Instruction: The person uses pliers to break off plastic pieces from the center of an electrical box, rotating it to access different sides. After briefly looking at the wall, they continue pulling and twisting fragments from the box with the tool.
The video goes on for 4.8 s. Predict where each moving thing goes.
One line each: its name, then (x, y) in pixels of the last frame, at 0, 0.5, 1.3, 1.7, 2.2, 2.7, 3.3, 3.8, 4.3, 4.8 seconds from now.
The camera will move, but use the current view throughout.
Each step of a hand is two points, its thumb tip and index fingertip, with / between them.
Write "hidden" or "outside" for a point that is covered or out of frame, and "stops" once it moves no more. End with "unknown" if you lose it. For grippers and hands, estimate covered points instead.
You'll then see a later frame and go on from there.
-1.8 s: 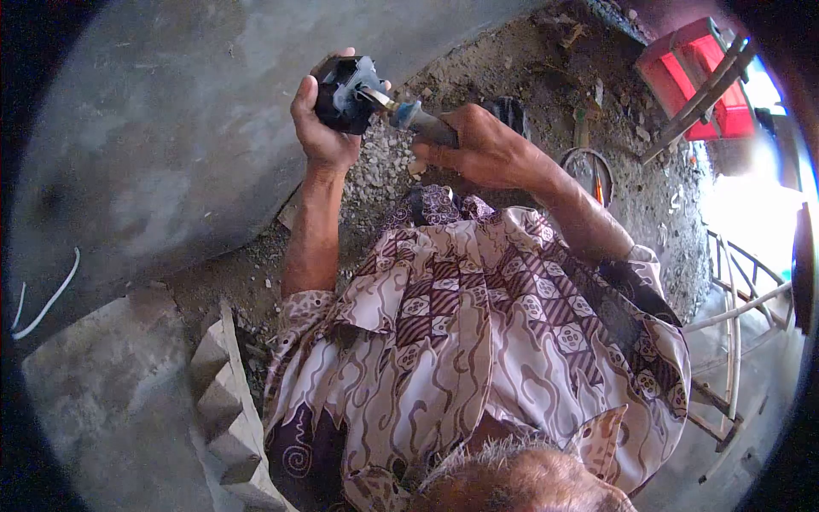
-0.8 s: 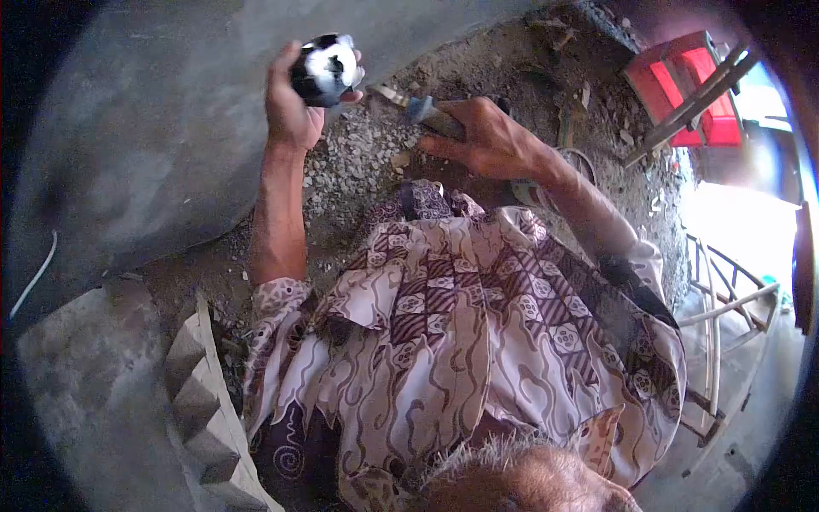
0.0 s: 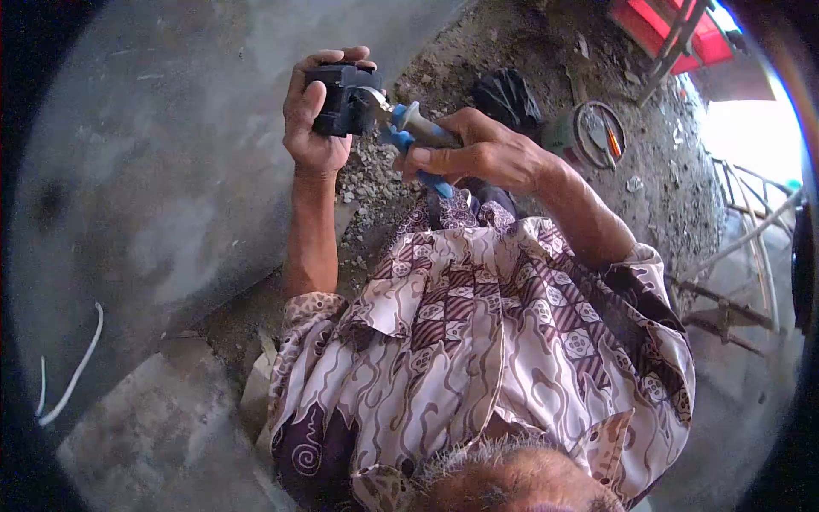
black plastic electrical box: (343, 100) (344, 118) (289, 121) (285, 116) (308, 139) (305, 156) (306, 172) (302, 149) (330, 151) (333, 166)
blue and grey pliers: (404, 125) (401, 138) (408, 194) (383, 150) (390, 165) (389, 177) (397, 177) (409, 142) (384, 116) (378, 125)
left hand: (305, 84)/(337, 49) (314, 111)/(331, 75) (234, 124)/(278, 69) (264, 129)/(257, 81) (314, 158)/(288, 105) (340, 161)/(292, 139) (320, 178)/(292, 146) (241, 122)/(298, 105) (292, 103)/(334, 104) (309, 112)/(342, 117)
right hand: (413, 158)/(415, 162) (405, 172)/(425, 169) (437, 214)/(450, 220) (411, 182)/(398, 189) (417, 187)/(402, 210) (417, 193)/(409, 215) (412, 201)/(432, 217) (452, 154)/(423, 137) (439, 114)/(420, 102) (450, 107)/(402, 102)

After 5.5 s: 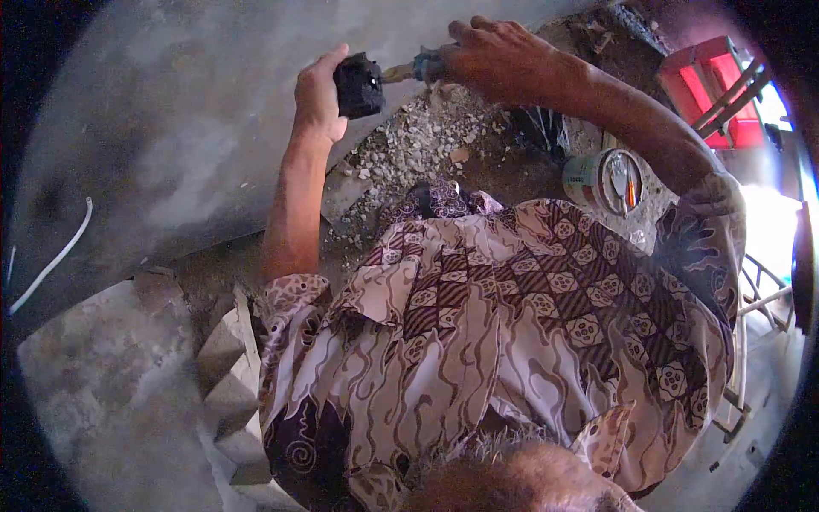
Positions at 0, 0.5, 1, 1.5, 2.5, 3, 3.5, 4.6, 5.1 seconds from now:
black plastic electrical box: (358, 86) (349, 81) (358, 83) (370, 89) (369, 70) (374, 75) (369, 57) (373, 62) (351, 51)
blue and grey pliers: (427, 65) (416, 50) (409, 54) (418, 67) (417, 47) (418, 45) (443, 38) (424, 50) (419, 29)
left hand: (340, 44)/(358, 51) (315, 36)/(358, 39) (331, 35)/(367, 43) (362, 38)/(386, 48) (346, 21)/(376, 32) (314, 35)/(391, 33) (345, 25)/(363, 28) (352, 26)/(370, 25) (305, 24)/(353, 12)
right hand: (470, 75)/(451, 53) (474, 55)/(455, 37) (470, 63)/(459, 45) (462, 74)/(451, 63) (474, 44)/(462, 32) (464, 56)/(460, 39) (498, 54)/(490, 40) (469, 60)/(457, 44) (474, 40)/(458, 30)

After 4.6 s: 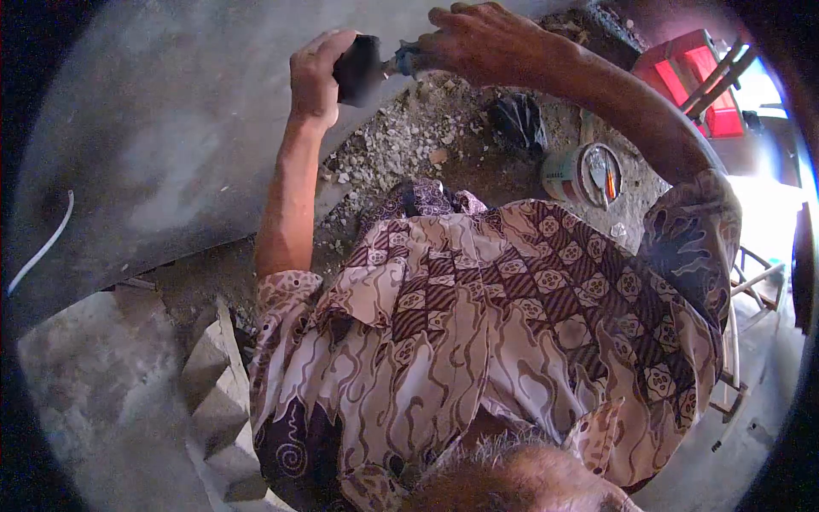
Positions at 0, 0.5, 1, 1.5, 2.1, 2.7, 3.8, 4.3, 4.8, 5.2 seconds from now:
black plastic electrical box: (358, 70) (338, 58) (351, 67) (339, 57) (344, 59) (351, 61) (331, 47) (314, 34) (386, 52) (379, 50)
blue and grey pliers: (409, 59) (408, 36) (399, 45) (401, 36) (394, 25) (400, 39) (418, 14) (503, 121) (517, 163) (554, 96)
left hand: (340, 33)/(357, 34) (295, 29)/(342, 19) (321, 28)/(362, 26) (315, 29)/(335, 24) (297, 28)/(343, 17) (312, 27)/(347, 22) (293, 28)/(325, 21) (260, 35)/outside (362, 61)/(376, 19) (373, 70)/(355, 23)
right hand: (454, 68)/(443, 53) (461, 48)/(445, 38) (456, 57)/(433, 43) (445, 45)/(421, 29) (444, 22)/(419, 9) (448, 43)/(444, 31) (453, 25)/(434, 10) (490, 148)/(493, 145) (509, 172)/(515, 183) (501, 102)/(529, 88)

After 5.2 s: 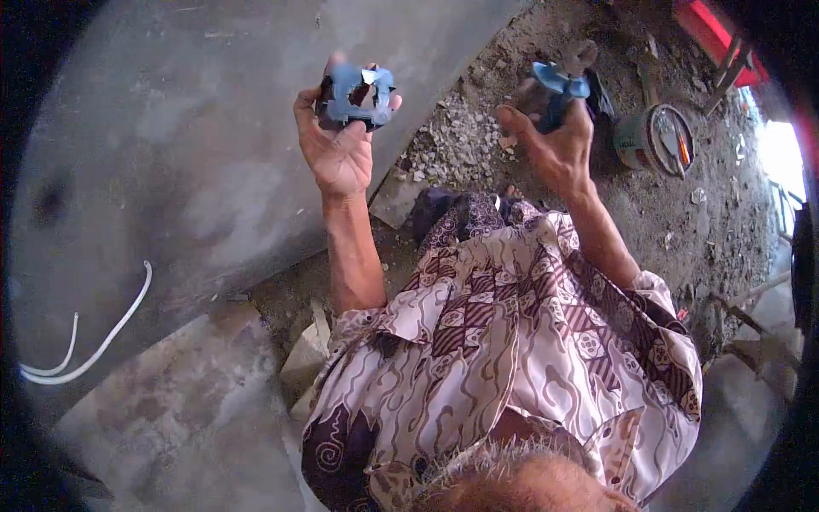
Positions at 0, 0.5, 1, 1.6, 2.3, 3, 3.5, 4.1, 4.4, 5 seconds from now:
black plastic electrical box: (356, 96) (356, 91) (363, 94) (386, 93) (383, 119) (329, 119) (361, 101) (366, 112) (367, 120) (351, 110)
blue and grey pliers: (561, 84) (458, 117) (431, 133) (436, 129) (444, 147) (456, 137) (425, 130) (427, 141) (432, 146) (449, 136)
left hand: (358, 117)/(322, 80) (322, 100)/(313, 63) (338, 88)/(340, 51) (369, 79)/(365, 51) (383, 101)/(387, 84) (296, 107)/(313, 84) (336, 96)/(357, 64) (345, 106)/(363, 80) (353, 113)/(370, 88) (304, 92)/(344, 71)
right hand: (503, 107)/(533, 81) (465, 165)/(468, 152) (444, 175)/(436, 163) (446, 168)/(441, 161) (449, 178)/(456, 169) (468, 170)/(473, 158) (434, 163)/(444, 172) (435, 168)/(431, 177) (435, 171)/(450, 186) (462, 163)/(468, 169)

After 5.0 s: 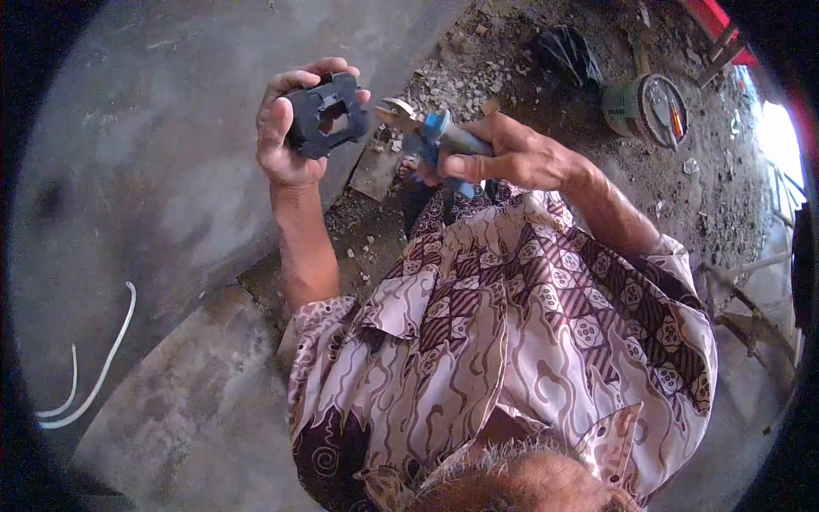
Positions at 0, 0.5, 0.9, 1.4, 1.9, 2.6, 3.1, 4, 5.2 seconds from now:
black plastic electrical box: (325, 115) (360, 110) (369, 120) (364, 131) (348, 117) (376, 127) (379, 128) (353, 115) (360, 139)
left hand: (274, 102)/(315, 74) (319, 72)/(363, 67) (348, 81)/(367, 78) (359, 96)/(371, 96) (302, 73)/(347, 75) (356, 77)/(382, 89) (362, 81)/(388, 90) (304, 81)/(345, 71) (353, 110)/(366, 107)
right hand: (446, 164)/(453, 167) (436, 165)/(456, 148) (432, 174)/(438, 158) (434, 166)/(446, 160) (439, 169)/(441, 136) (438, 175)/(451, 155) (441, 174)/(456, 157) (429, 165)/(449, 148) (440, 172)/(458, 164)

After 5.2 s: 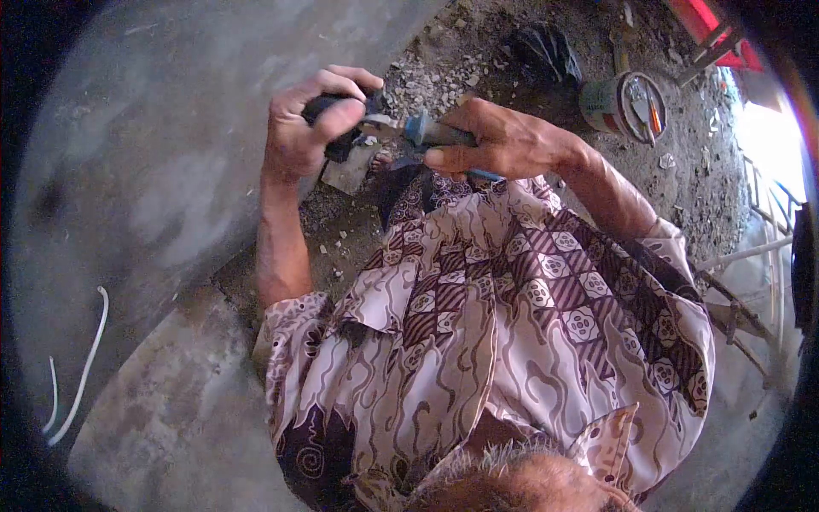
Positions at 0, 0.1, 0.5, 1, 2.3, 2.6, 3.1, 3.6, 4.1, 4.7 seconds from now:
black plastic electrical box: (343, 123) (343, 126) (306, 101) (319, 96) (335, 98) (337, 98) (346, 102) (352, 98) (355, 101) (351, 121)
blue and grey pliers: (416, 136) (422, 137) (402, 115) (402, 107) (403, 113) (402, 112) (406, 113) (408, 117) (411, 120) (418, 131)
left hand: (338, 92)/(352, 89) (355, 103)/(365, 102) (247, 80)/(290, 57) (271, 76)/(311, 62) (307, 71)/(329, 63) (315, 73)/(334, 67) (316, 73)/(337, 67) (324, 73)/(343, 64) (330, 74)/(349, 68) (350, 94)/(369, 90)
right hand: (427, 159)/(443, 153) (434, 158)/(456, 152) (409, 149)/(418, 138) (411, 138)/(414, 143) (414, 143)/(426, 138) (415, 138)/(418, 132) (407, 145)/(430, 152) (408, 149)/(417, 160) (413, 150)/(420, 166) (430, 151)/(462, 178)

